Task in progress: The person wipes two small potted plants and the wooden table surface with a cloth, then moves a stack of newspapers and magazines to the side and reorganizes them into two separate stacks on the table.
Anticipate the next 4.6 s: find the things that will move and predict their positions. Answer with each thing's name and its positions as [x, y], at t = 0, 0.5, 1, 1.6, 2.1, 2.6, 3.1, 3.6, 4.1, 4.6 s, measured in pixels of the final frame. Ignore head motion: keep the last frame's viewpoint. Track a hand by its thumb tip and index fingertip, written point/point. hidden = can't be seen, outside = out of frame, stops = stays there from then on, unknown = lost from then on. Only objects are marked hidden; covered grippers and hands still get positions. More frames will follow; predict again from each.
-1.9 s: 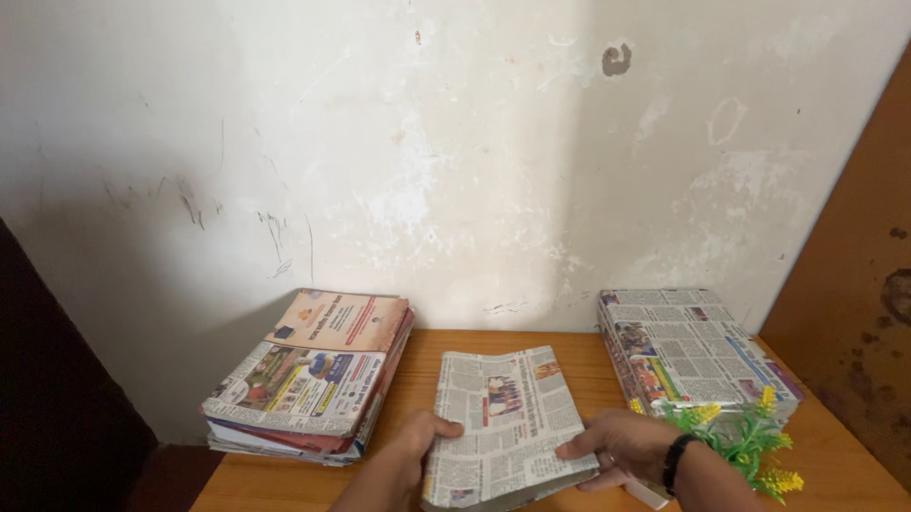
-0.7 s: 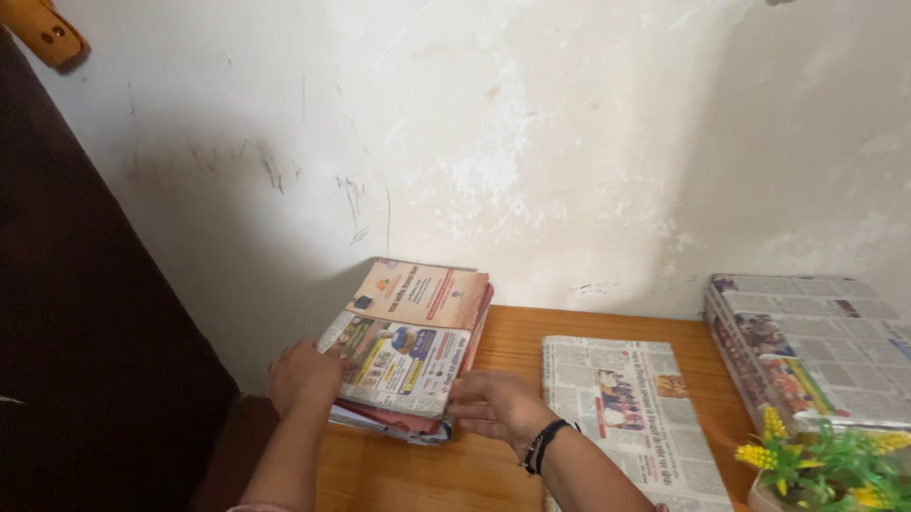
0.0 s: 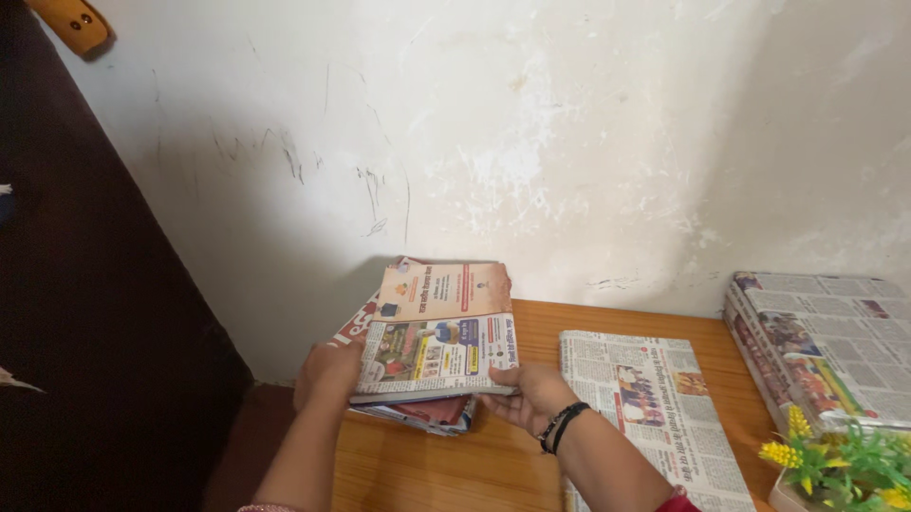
newspaper-covered book with peach and blue ads: [438, 327] [485, 321] [619, 383] [653, 424] [655, 424] [660, 413] stops
red Shudh Plus newspaper-covered book: [420, 408] [420, 408] [420, 408] [420, 408] [420, 408] [420, 408] [422, 329] [423, 332] [430, 331] [562, 317]
left hand: [362, 338]/[346, 352] [446, 305]/[442, 298] [702, 414]/[697, 386] [593, 395]/[580, 387] [586, 395]/[574, 391] [406, 342]/[381, 331] [341, 339]/[335, 341] [347, 341]/[341, 364] [355, 332]/[364, 343] [542, 286]/[529, 269]
right hand: [492, 368]/[487, 369] [570, 376]/[558, 380] [715, 332]/[687, 347] [698, 377]/[704, 384] [691, 404]/[696, 410] [566, 381]/[577, 364] [484, 369]/[476, 381] [485, 370]/[485, 376] [495, 355]/[488, 361] [587, 358]/[569, 375]

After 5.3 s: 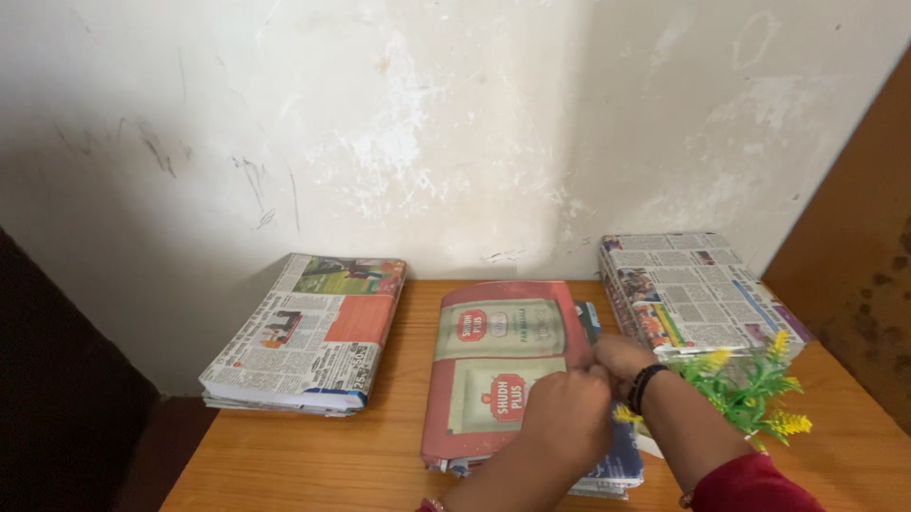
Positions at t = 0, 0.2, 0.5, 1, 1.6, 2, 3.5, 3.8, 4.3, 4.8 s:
newspaper-covered book with orange and green patches: [313, 327] [313, 327] [313, 327] [306, 328] [304, 327] [290, 315] [378, 294] [449, 287] [527, 351] [517, 351]
left hand: [601, 422]/[593, 398] [563, 377]/[541, 366] [482, 355]/[450, 341] [270, 339]/[212, 344] [239, 355]/[200, 362] [213, 340]/[193, 374] [347, 255]/[330, 238] [462, 265]/[437, 234] [611, 447]/[610, 397] [357, 337]/[337, 316]
right hand: [583, 354]/[579, 344] [588, 368]/[579, 342] [549, 337]/[575, 305] [389, 357]/[400, 359] [352, 365]/[356, 372] [346, 339]/[349, 339] [443, 334]/[426, 351] [490, 334]/[473, 357] [592, 302]/[592, 305] [438, 322]/[435, 320]

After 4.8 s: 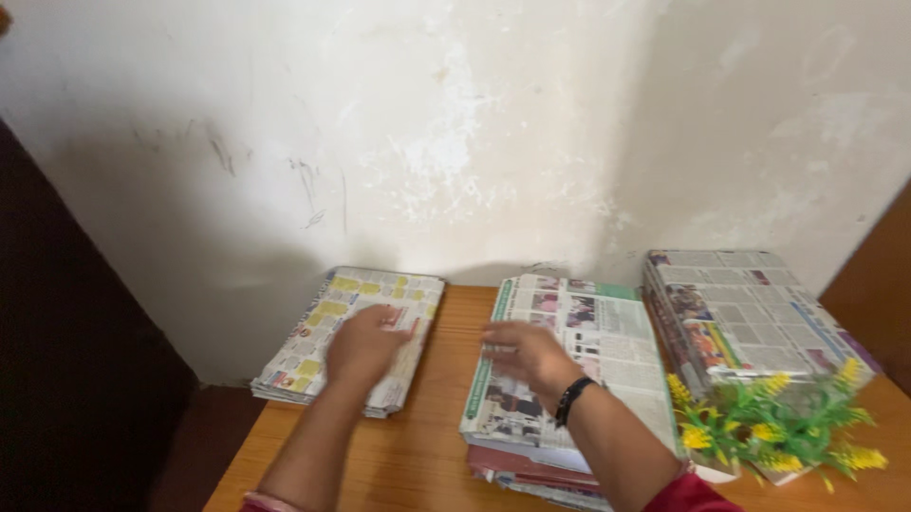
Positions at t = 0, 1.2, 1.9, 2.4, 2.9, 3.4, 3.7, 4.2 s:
newspaper with yellow classified ads: [356, 336] [365, 316] [406, 283] [595, 353] [606, 362] stops
grey-purple illustrated magazine: hidden [345, 358] [345, 358] [345, 358] [345, 358] [358, 339] [361, 333] [357, 301]
left hand: [411, 340]/[390, 318] [260, 340]/[282, 353] [410, 280]/[397, 254] [617, 420]/[662, 400] [392, 354]/[380, 337] [294, 370]/[286, 377] [324, 352]/[316, 351] [348, 305]/[333, 289]
right hand: [492, 331]/[486, 328] [396, 342]/[391, 346] [511, 310]/[504, 318] [689, 297]/[680, 298] [501, 325]/[495, 321] [409, 371]/[405, 377] [406, 370]/[404, 375] [442, 338]/[434, 343]

